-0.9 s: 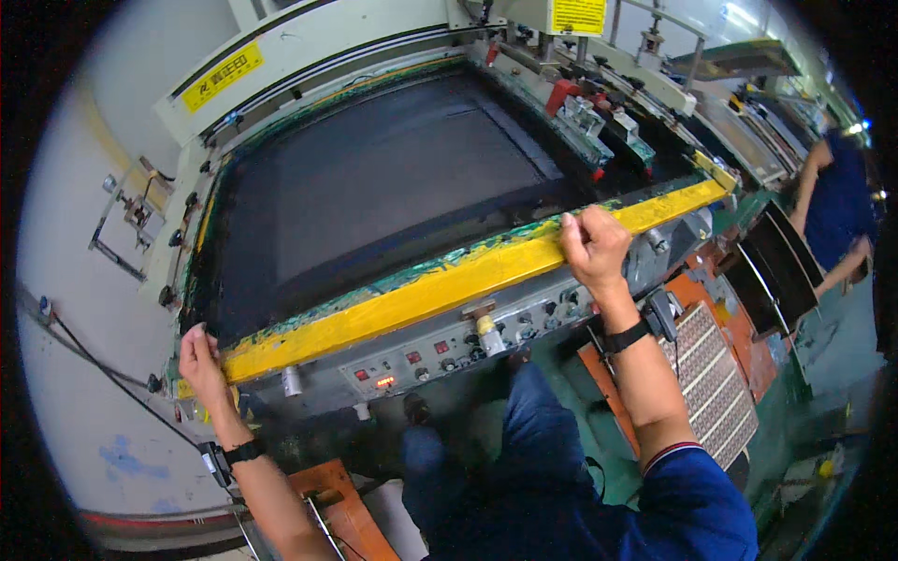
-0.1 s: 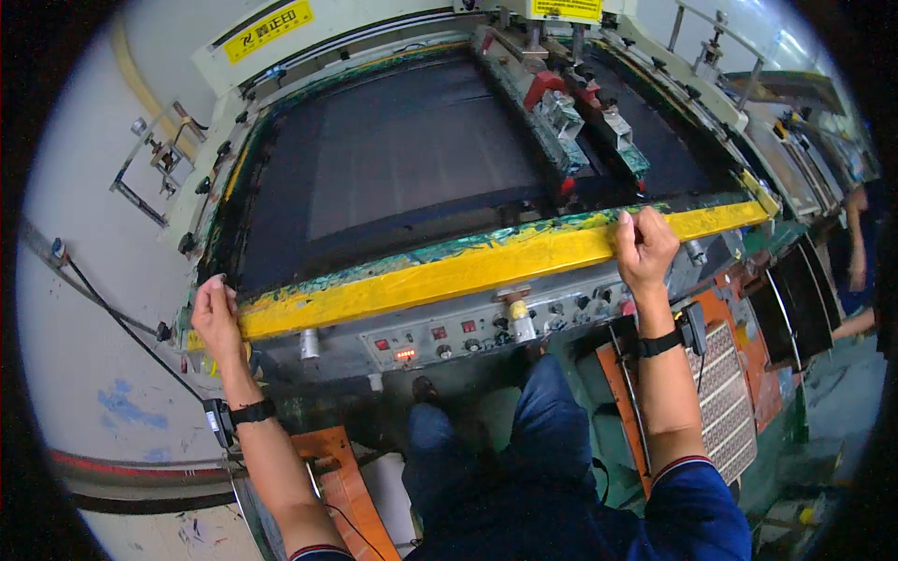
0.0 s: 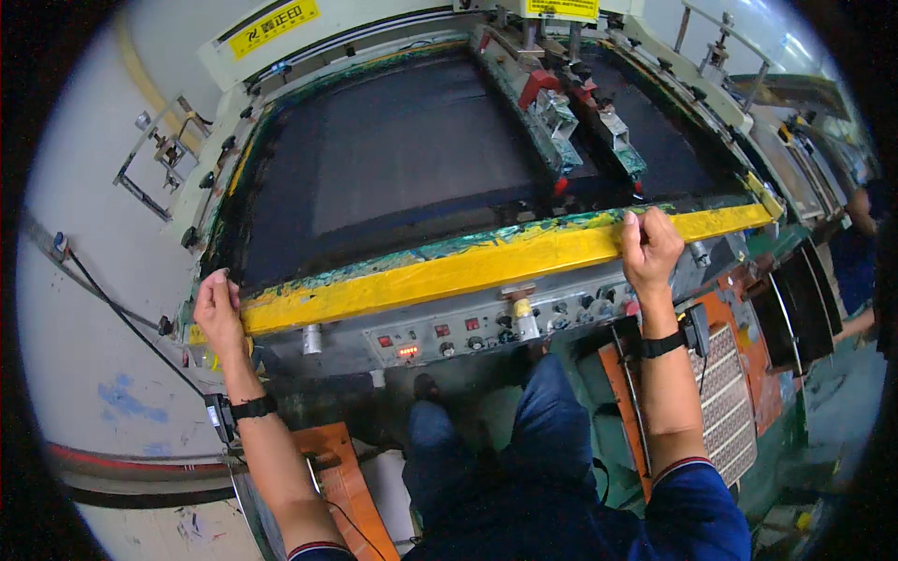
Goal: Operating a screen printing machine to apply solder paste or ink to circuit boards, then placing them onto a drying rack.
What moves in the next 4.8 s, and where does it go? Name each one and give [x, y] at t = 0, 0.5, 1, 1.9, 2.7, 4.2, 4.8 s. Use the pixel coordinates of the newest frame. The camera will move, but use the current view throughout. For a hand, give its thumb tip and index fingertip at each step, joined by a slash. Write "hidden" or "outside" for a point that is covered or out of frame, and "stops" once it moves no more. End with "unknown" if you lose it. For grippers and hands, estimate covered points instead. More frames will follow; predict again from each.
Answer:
right hand: [632, 214]/[641, 233] [633, 214]/[641, 232] [635, 215]/[644, 233] [640, 219]/[643, 233] [586, 282]/[585, 249] [577, 267]/[566, 240] [567, 251]/[562, 232]

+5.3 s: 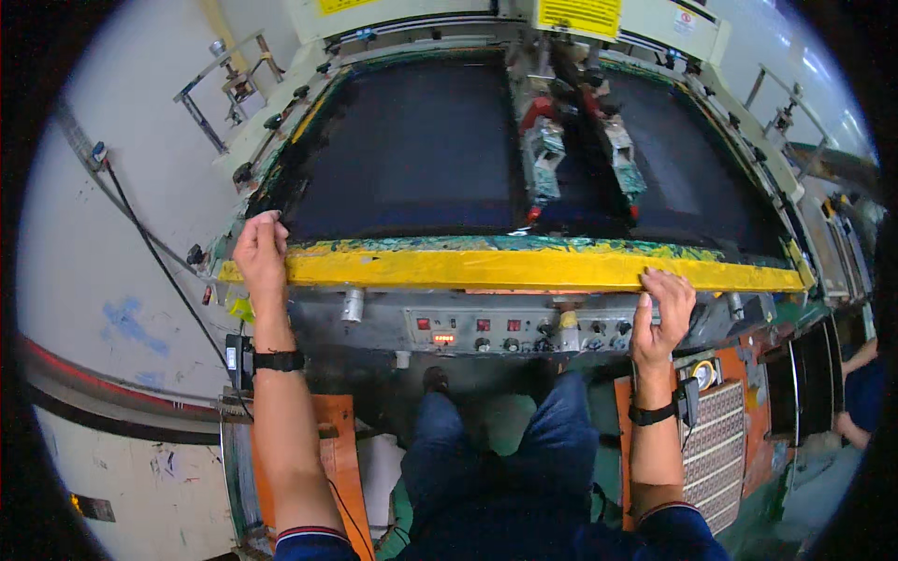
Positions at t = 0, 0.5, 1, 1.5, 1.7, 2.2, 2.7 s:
left hand: [268, 216]/[278, 214] [268, 216]/[279, 214] [268, 216]/[279, 214] [294, 196]/[303, 198] [272, 219]/[282, 219] [262, 212]/[276, 210] [246, 216]/[260, 211]
right hand: [648, 296]/[649, 280] [651, 295]/[651, 278] [654, 298]/[653, 281] [675, 286]/[674, 266] [659, 283]/[660, 265] [650, 296]/[651, 277] [644, 319]/[650, 291]

